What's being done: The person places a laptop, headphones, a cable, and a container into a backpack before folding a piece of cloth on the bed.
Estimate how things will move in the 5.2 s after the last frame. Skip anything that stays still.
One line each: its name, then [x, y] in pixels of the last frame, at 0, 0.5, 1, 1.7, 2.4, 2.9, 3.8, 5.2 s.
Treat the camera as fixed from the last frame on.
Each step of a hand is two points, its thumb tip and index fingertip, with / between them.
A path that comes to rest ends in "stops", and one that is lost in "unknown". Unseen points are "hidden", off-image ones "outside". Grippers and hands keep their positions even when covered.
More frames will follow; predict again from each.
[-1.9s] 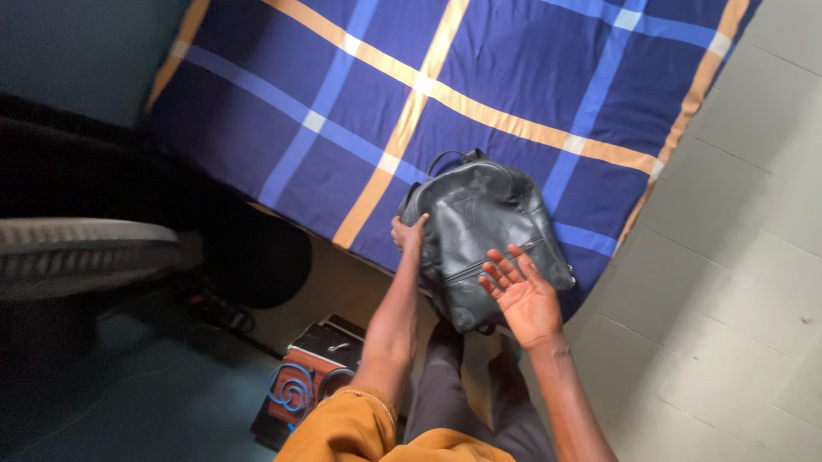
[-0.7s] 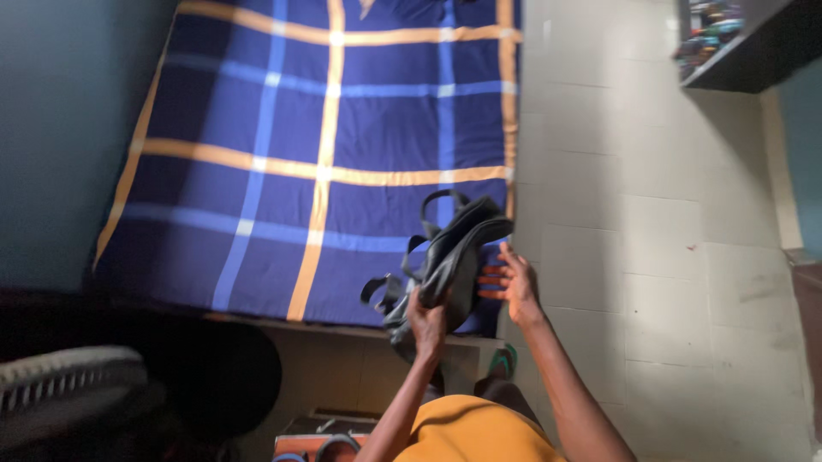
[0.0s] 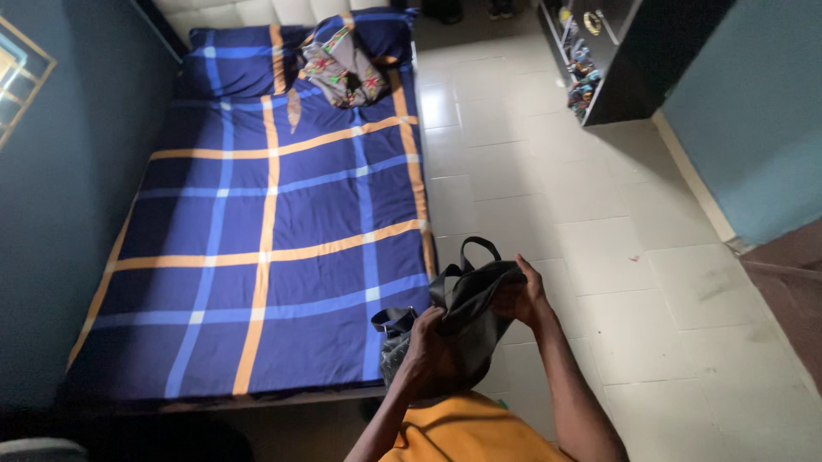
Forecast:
black leather backpack: [456, 321] [566, 311] [590, 252] [600, 87] outside outside outside outside
left hand: [447, 333]/[446, 321] [556, 311]/[560, 301] [544, 247]/[540, 234] [590, 77]/[571, 64] [558, 7]/outside outside outside outside
right hand: [520, 253]/[496, 282] [624, 259]/[614, 269] [636, 225]/[628, 221] [613, 82]/[609, 87] outside outside outside outside

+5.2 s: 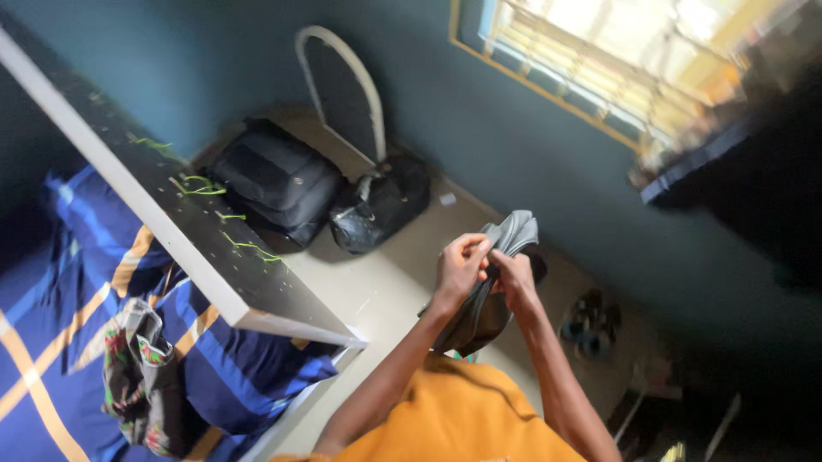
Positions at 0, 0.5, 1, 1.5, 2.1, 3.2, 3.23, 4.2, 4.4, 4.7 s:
black leather backpack: [491, 289] [443, 218] [392, 191] [356, 187] [342, 191] [274, 168] stops
left hand: [487, 243]/[488, 239] [407, 150]/[407, 148] [314, 103]/[309, 102] [247, 89]/[242, 96] [220, 98]/[218, 103] [204, 85]/[205, 87] [203, 83]/[204, 86] [215, 85]/[217, 91] [220, 105]/[223, 112] [236, 139]/[236, 146]
right hand: [493, 252]/[490, 261] [424, 161]/[427, 167] [351, 116]/[355, 121] [303, 102]/[307, 111] [268, 103]/[273, 113] [221, 59]/[218, 68] [218, 56]/[215, 64] [213, 71]/[214, 77] [216, 90]/[214, 96] [227, 121]/[225, 129]

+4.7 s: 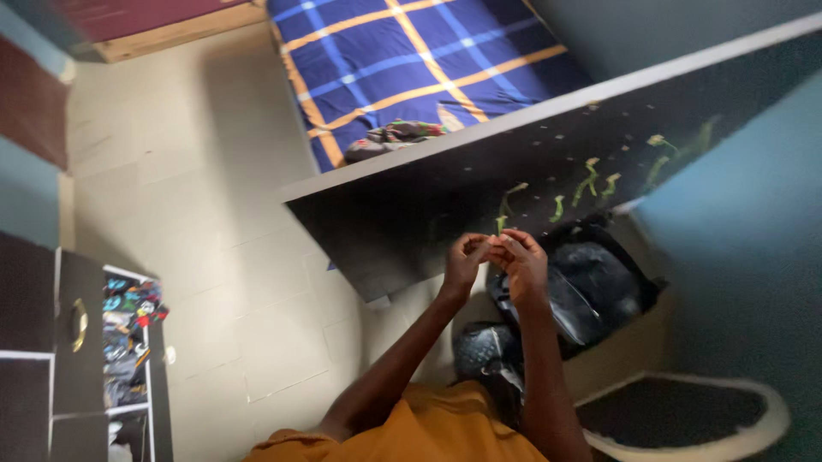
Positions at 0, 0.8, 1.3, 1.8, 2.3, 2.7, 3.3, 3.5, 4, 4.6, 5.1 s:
left hand: [489, 239]/[490, 239] [256, 307]/[267, 308] [143, 296]/[157, 295] [104, 266]/[120, 265] [72, 203]/[87, 203] [61, 175]/[79, 178] [117, 117]/[131, 124] [141, 106]/[153, 111] [199, 131]/[207, 136] [159, 150]/[171, 163] [173, 110]/[196, 129]
right hand: [508, 235]/[504, 232] [267, 303]/[267, 301] [152, 283]/[154, 284] [110, 249]/[110, 251] [78, 188]/[78, 192] [81, 167]/[83, 169] [135, 113]/[136, 115] [159, 105]/[160, 106] [207, 135]/[210, 136] [175, 170]/[177, 171] [189, 134]/[190, 136]

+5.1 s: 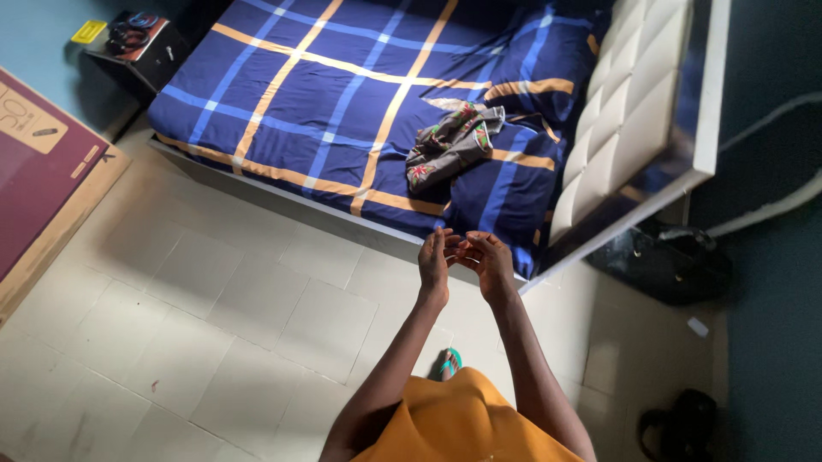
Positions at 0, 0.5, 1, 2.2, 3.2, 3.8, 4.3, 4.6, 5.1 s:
grey floral-print cloth: [452, 144] [452, 144] [452, 144] [454, 144] [434, 131] [444, 141] [407, 146] [406, 165] [411, 159]
left hand: [437, 228]/[452, 232] [437, 201]/[448, 206] [420, 148]/[435, 157] [362, 142]/[372, 152] [366, 150]/[373, 163] [375, 129]/[388, 129] [368, 104]/[379, 104] [364, 106]/[374, 102] [359, 102]/[364, 105]
right hand: [474, 235]/[471, 236] [473, 205]/[468, 207] [457, 153]/[455, 156] [469, 125]/[493, 130] [438, 115]/[442, 108] [445, 144]/[441, 132] [452, 72]/[456, 67] [408, 99]/[403, 95] [406, 114]/[401, 114]

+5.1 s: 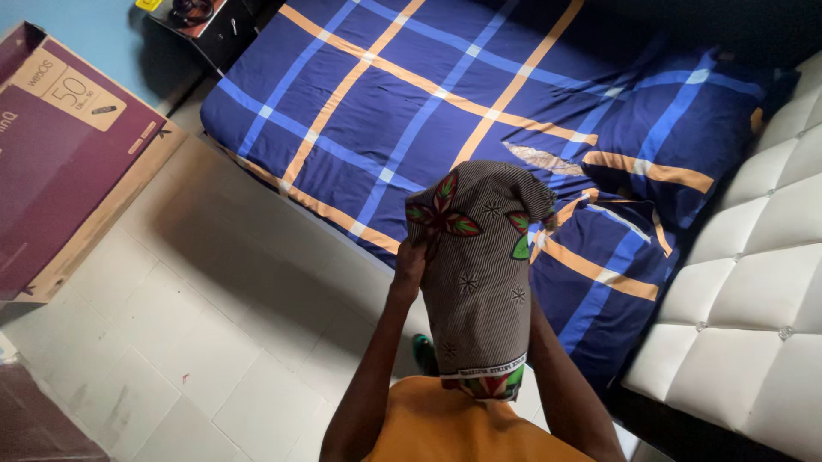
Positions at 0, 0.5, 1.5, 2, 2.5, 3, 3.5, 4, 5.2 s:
grey floral-print cloth: [478, 269] [480, 288] [499, 247] [475, 249] [479, 267] [483, 259] [526, 317] [520, 303] [520, 208]
left hand: [427, 236]/[434, 231] [425, 247]/[447, 248] [410, 258]/[420, 247] [401, 246]/[430, 231] [427, 243]/[450, 236] [447, 280]/[458, 270] [488, 336]/[487, 308] [484, 307]/[478, 256] [511, 206]/[497, 182]
right hand: [486, 258]/[479, 249] [512, 269]/[512, 263] [574, 197]/[559, 197] [538, 280]/[530, 264] [540, 294]/[527, 279] [505, 309]/[508, 291] [554, 252]/[563, 225] [564, 237]/[542, 241] [628, 308]/[649, 313]

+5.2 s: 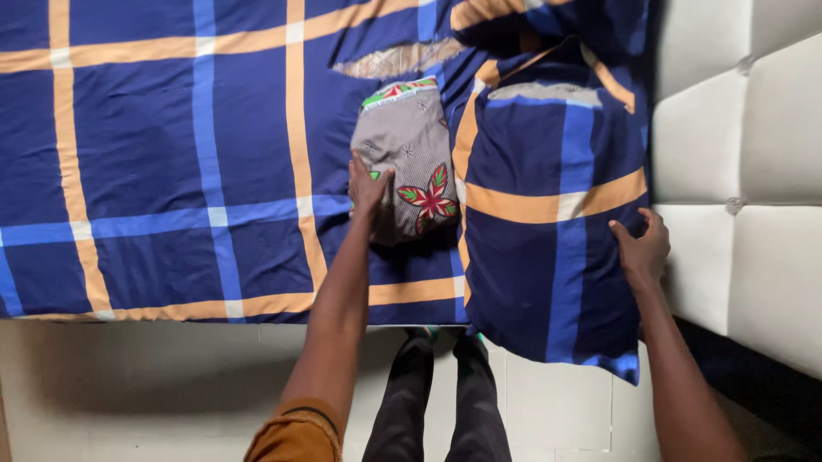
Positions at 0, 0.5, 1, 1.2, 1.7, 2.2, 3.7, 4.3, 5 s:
blue plaid pillow: [550, 218] [553, 217] [628, 214] [564, 197] [555, 213] [592, 187] [608, 204] stops
blue plaid pillow: [546, 23] [546, 23] [546, 23] [546, 23] [546, 23] [546, 23] outside outside outside
left hand: [390, 168]/[351, 147] [496, 221]/[471, 199] [531, 191]/[529, 179] [471, 182]/[474, 181] [513, 196]/[484, 174] [531, 202]/[508, 177] [416, 159]/[427, 171] stops
right hand: [612, 224]/[641, 212] [602, 220]/[623, 208] [554, 248]/[591, 212] [529, 238]/[544, 210] [621, 191]/[631, 183] [645, 166]/[691, 148] outside outside outside

